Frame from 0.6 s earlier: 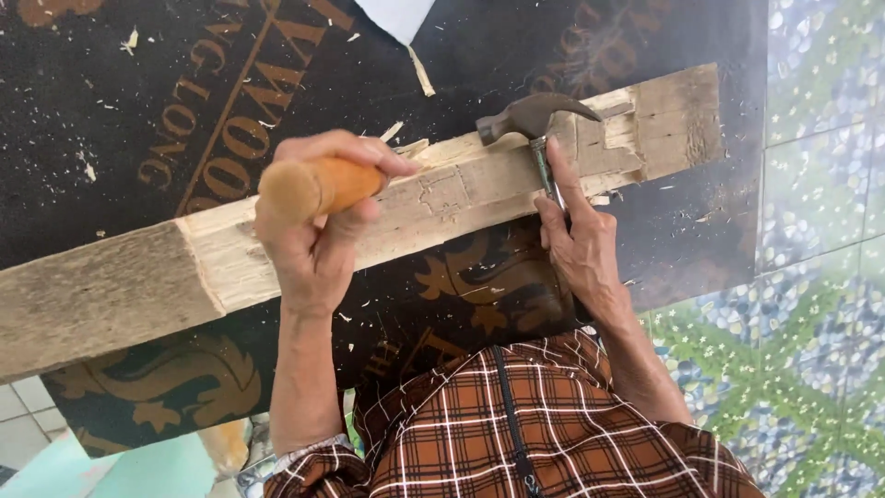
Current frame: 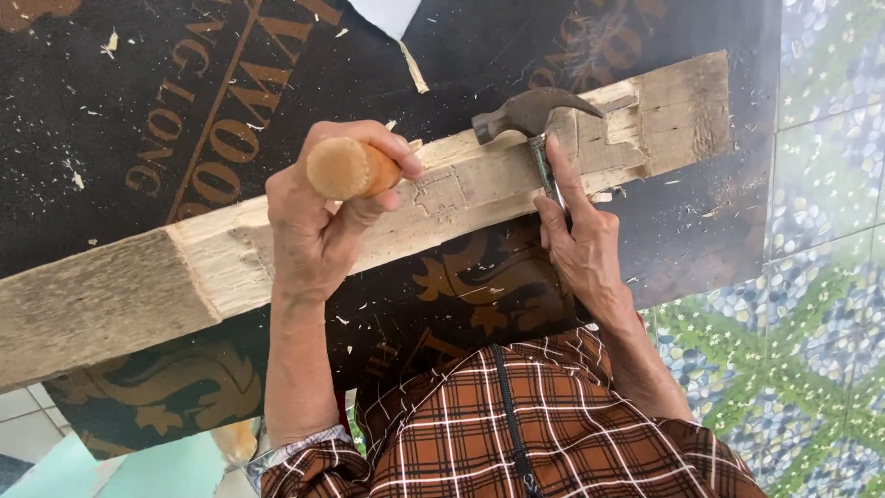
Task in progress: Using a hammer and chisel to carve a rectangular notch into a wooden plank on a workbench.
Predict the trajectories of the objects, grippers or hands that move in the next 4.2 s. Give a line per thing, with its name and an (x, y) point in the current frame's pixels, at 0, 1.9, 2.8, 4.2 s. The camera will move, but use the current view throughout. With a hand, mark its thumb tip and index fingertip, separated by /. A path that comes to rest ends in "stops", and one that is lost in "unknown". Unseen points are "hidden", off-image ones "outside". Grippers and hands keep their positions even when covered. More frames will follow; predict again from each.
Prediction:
wooden-handled chisel: (368, 167) (429, 179) (436, 238) (306, 168)
claw hammer: (545, 166) (621, 114) (534, 155) (528, 162)
left hand: (391, 191)/(395, 155) (456, 200)/(440, 174) (440, 236)/(453, 212) (327, 178)/(310, 139)
right hand: (538, 197)/(555, 143) (646, 164)/(638, 108) (523, 199)/(541, 138) (516, 194)/(542, 134)

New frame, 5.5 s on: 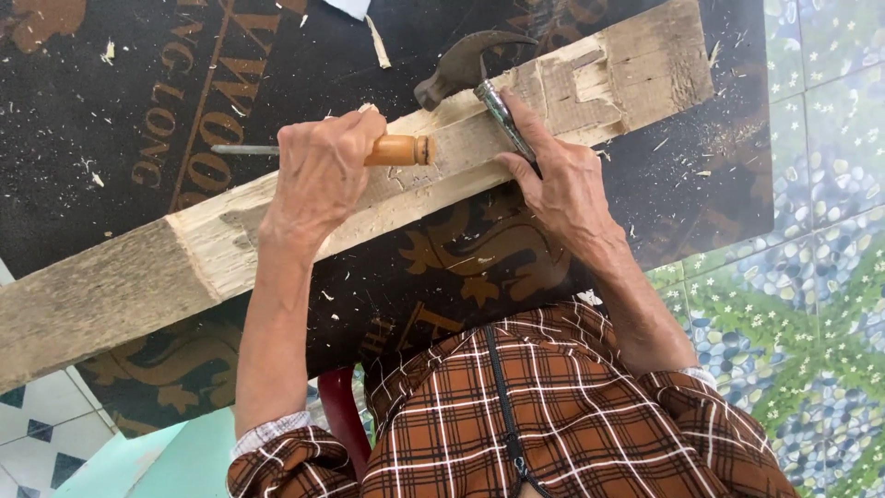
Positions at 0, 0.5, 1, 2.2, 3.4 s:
wooden-handled chisel: (332, 149) (311, 136) (305, 152) (279, 155) (281, 153)
claw hammer: (505, 120) (504, 122) (513, 122) (517, 136) (520, 139)
left hand: (375, 125)/(367, 147) (346, 102)/(338, 107) (321, 112)/(317, 100) (293, 126)/(293, 129) (291, 128)/(293, 127)
right hand: (498, 156)/(514, 93) (498, 154)/(514, 91) (508, 151)/(511, 89) (509, 179)/(521, 107) (510, 184)/(523, 114)

